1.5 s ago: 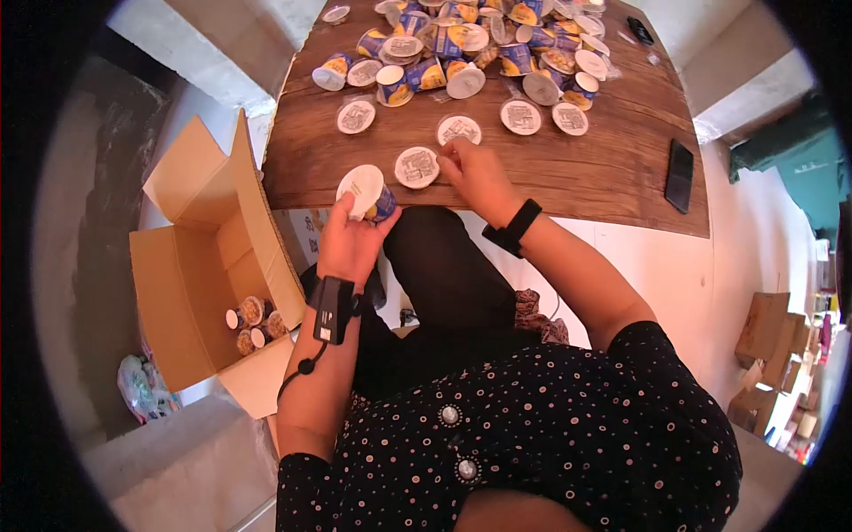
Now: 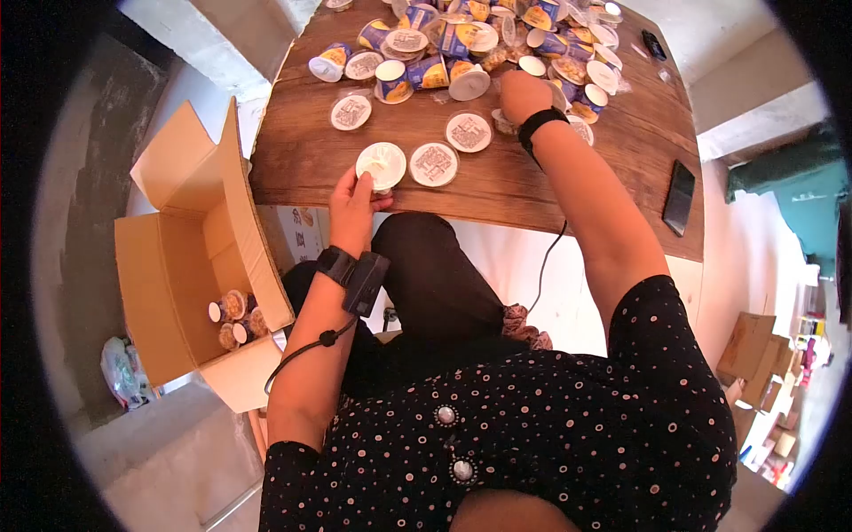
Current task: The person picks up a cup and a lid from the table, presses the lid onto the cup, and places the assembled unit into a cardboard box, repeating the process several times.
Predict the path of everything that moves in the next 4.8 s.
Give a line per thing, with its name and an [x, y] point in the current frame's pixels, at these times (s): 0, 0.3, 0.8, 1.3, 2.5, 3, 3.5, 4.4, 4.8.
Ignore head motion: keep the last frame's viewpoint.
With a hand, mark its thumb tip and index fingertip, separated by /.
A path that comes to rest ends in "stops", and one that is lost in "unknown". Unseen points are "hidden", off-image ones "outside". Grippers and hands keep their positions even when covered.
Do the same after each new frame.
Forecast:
clear granola-filled lid: [433, 164] [433, 164] [433, 164] [433, 164] [418, 175] [361, 163] [366, 164] [381, 161] [383, 160]
left hand: [367, 172]/[372, 161] [367, 174]/[370, 162] [370, 199]/[372, 187] [363, 209]/[365, 195] [345, 219]/[346, 202] [339, 172]/[340, 161] [353, 164]/[362, 158] [363, 163]/[369, 148] [363, 161]/[372, 147]
right hand: [510, 89]/[509, 91] [506, 91]/[511, 91] [512, 88]/[519, 89] [509, 84]/[520, 83] [438, 166]/[457, 161] [404, 152]/[412, 141] [409, 168]/[405, 160] [411, 161]/[398, 139] [409, 160]/[398, 139]

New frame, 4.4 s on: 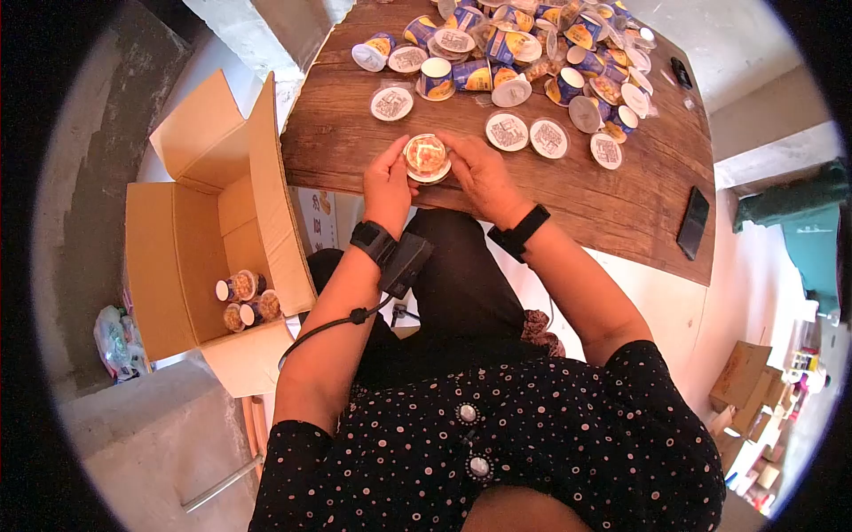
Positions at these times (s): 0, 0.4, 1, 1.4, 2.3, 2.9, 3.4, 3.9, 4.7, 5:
blue and yellow yogurt cup: [427, 168] [427, 167] [427, 166] [430, 164] [177, 297] [174, 327] [207, 278] [264, 269] [257, 279] [259, 278]
clear granola-filled lid: [426, 154] [426, 154] [426, 154] [426, 154] [168, 297] [157, 337] [199, 267] [259, 262] [247, 277] [242, 284]
left hand: [405, 154]/[410, 140] [404, 153]/[412, 140] [400, 168]/[394, 149] [422, 174]/[420, 146] [186, 317]/[158, 284] [159, 355]/[160, 334] [213, 337]/[208, 327] [248, 345]/[244, 338] stops
right hand: [454, 158]/[444, 135] [452, 157]/[443, 135] [460, 148]/[458, 128] [439, 170]/[433, 143] [157, 302]/[171, 277] [183, 316]/[137, 336] [207, 286]/[215, 266] [262, 275]/[269, 264] [251, 278]/[260, 262] [211, 261]/[213, 250]

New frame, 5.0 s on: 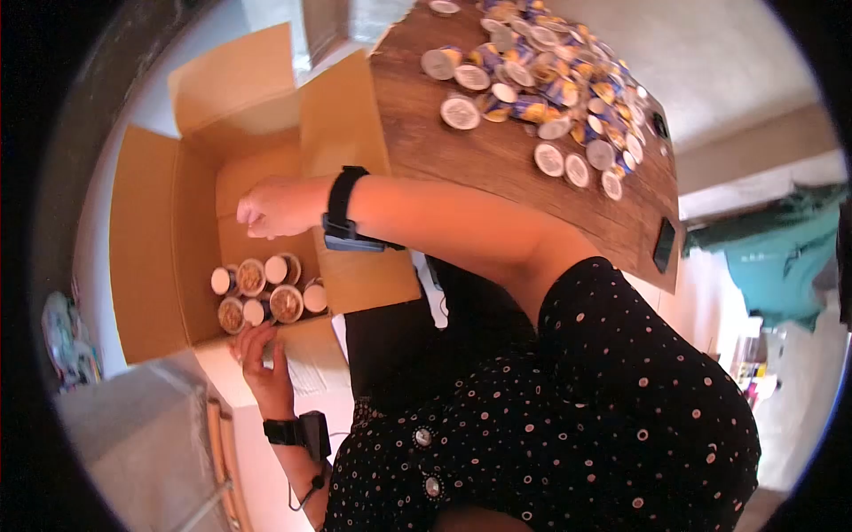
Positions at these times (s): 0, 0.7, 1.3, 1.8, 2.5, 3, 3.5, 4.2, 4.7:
clear granola-filled lid: [549, 160] [549, 160] [549, 160] [549, 160] [549, 160] [520, 163] [521, 221] [507, 259] [510, 258]
small clear-wrapped spoon: [535, 130] [535, 130] [535, 130] [534, 131] [540, 144] [524, 157] hidden hidden hidden
left hand: [280, 347]/[275, 335] [304, 300]/[302, 283] [429, 290]/[435, 274] [434, 286]/[439, 274] [432, 293]/[437, 284] [433, 297]/[439, 285] [511, 233]/[490, 213] [504, 258]/[494, 235] [508, 257]/[499, 237]
right hand: [254, 233]/[251, 222] [576, 183]/[575, 176] [562, 165]/[562, 156] [545, 138]/[539, 131] [546, 137]/[544, 144] [525, 154]/[531, 152] [522, 206]/[520, 203] [624, 171]/[630, 168] [618, 158]/[622, 160]

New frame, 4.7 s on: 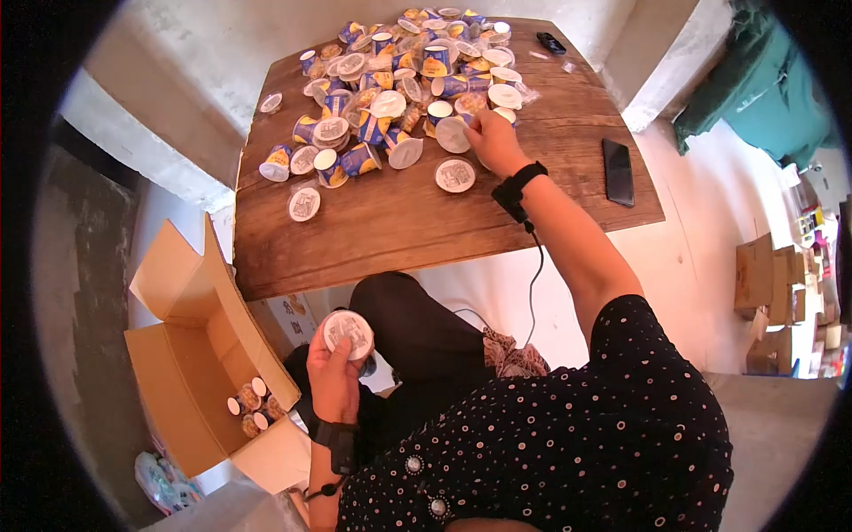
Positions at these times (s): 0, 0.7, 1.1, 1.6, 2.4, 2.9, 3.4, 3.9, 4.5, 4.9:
blue and yellow yogurt cup: [455, 133] [371, 221] [371, 221] [371, 221] [371, 221] [374, 221] [372, 222] [372, 222] [322, 263] [194, 397]
clear granola-filled lid: [347, 335] [299, 352] [315, 338] [350, 301] [360, 209] [360, 210] [357, 212] [360, 212] [282, 287] [166, 464]
left hand: [344, 336]/[341, 317] [323, 323]/[319, 301] [336, 306]/[343, 285] [343, 268]/[373, 262] [350, 214]/[353, 212] [357, 222]/[350, 209] [379, 229]/[357, 200] [379, 230]/[357, 201] [347, 271]/[313, 235] [223, 388]/[180, 357]
right hand: [470, 132]/[477, 129] [394, 215]/[398, 210] [385, 297]/[344, 286] [389, 270]/[384, 270] [379, 189]/[379, 194] [383, 195]/[384, 198] [384, 197]/[376, 192] [382, 195]/[374, 197] [344, 230]/[337, 230] [195, 350]/[198, 341]

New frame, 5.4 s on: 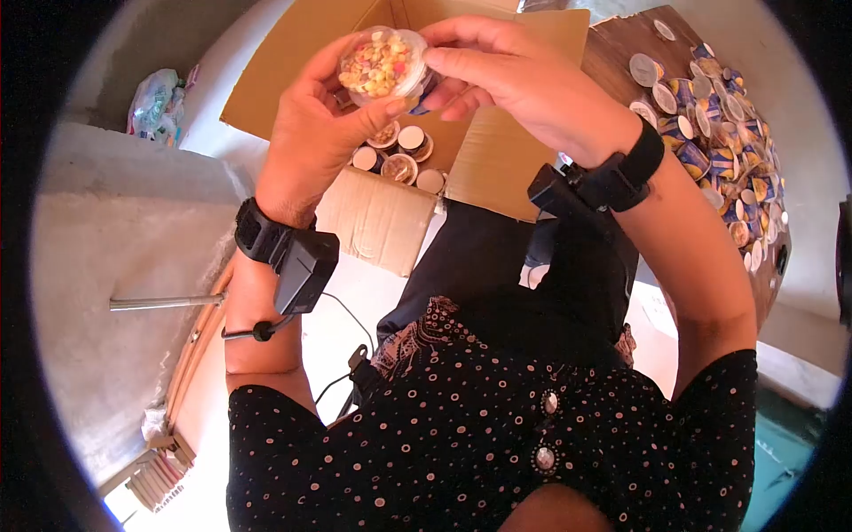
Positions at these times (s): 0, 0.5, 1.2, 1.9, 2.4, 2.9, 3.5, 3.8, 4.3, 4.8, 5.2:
blue and yellow yogurt cup: [410, 80] [420, 105] [451, 140] [444, 159] hidden hidden hidden hidden hidden hidden hidden
clear granola-filled lid: [378, 65] [409, 81] [453, 127] [445, 150] [454, 143] hidden hidden hidden hidden hidden hidden
blue and yellow yogurt cup: [710, 195] [710, 195] [710, 195] [710, 195] [710, 195] [710, 195] [710, 195] [705, 196] [674, 192] [674, 185] [674, 185]
left hand: [401, 100]/[376, 37] [415, 108]/[417, 69] [441, 150]/[464, 126] [456, 147]/[453, 153] [428, 16]/[445, 24] [669, 289]/[692, 274] [644, 265]/[647, 258] [647, 245]/[646, 242] [659, 187]/[656, 184] [652, 183]/[645, 180] [642, 184]/[638, 180]
right hand: [430, 54]/[417, 52] [574, 88]/[549, 76] [630, 157]/[616, 143] [624, 167]/[610, 155] [668, 202]/[657, 191] [700, 276]/[702, 271] [727, 222]/[736, 215] [718, 208]/[717, 209] [688, 201]/[683, 201] [701, 232]/[697, 229] [709, 285]/[709, 282]

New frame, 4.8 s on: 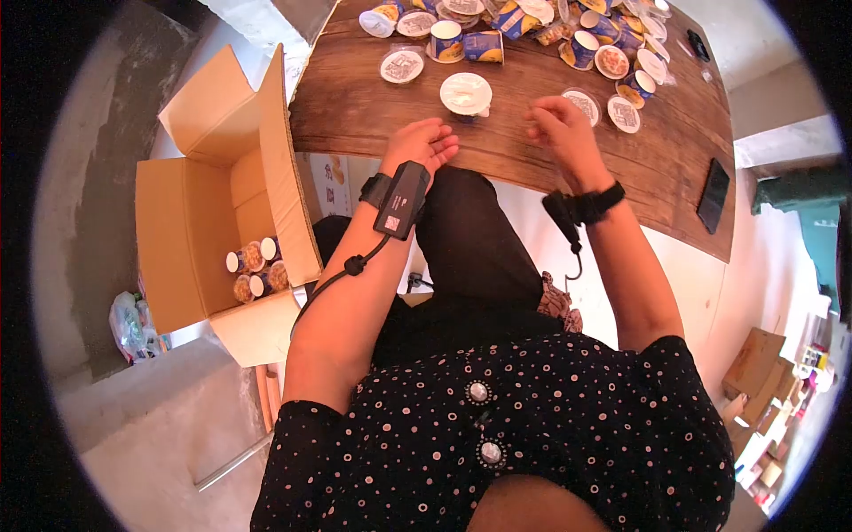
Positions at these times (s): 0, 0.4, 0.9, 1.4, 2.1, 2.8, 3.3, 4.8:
blue and yellow yogurt cup: [466, 96] [466, 96] [466, 96] [466, 94] [447, 109] [449, 109] [450, 108] [452, 120]
clear granola-filled lid: [580, 106] [580, 106] [577, 108] [535, 111] [544, 101] stops
small clear-wrapped spoon: hidden hidden hidden hidden hidden [666, 74] [659, 79] [503, 101]
left hand: [437, 120]/[439, 119] [434, 128]/[436, 124] [435, 123]/[435, 120] [456, 97]/[448, 88] [442, 114]/[442, 97] [444, 115]/[442, 97] [446, 115]/[443, 96] [438, 131]/[433, 108]
right hand: [535, 109]/[533, 109] [613, 144]/[612, 141] [594, 116]/[595, 115] [555, 120]/[555, 116] [588, 117]/[586, 110] [662, 87]/[679, 68] [653, 92]/[655, 78] [507, 111]/[502, 95]

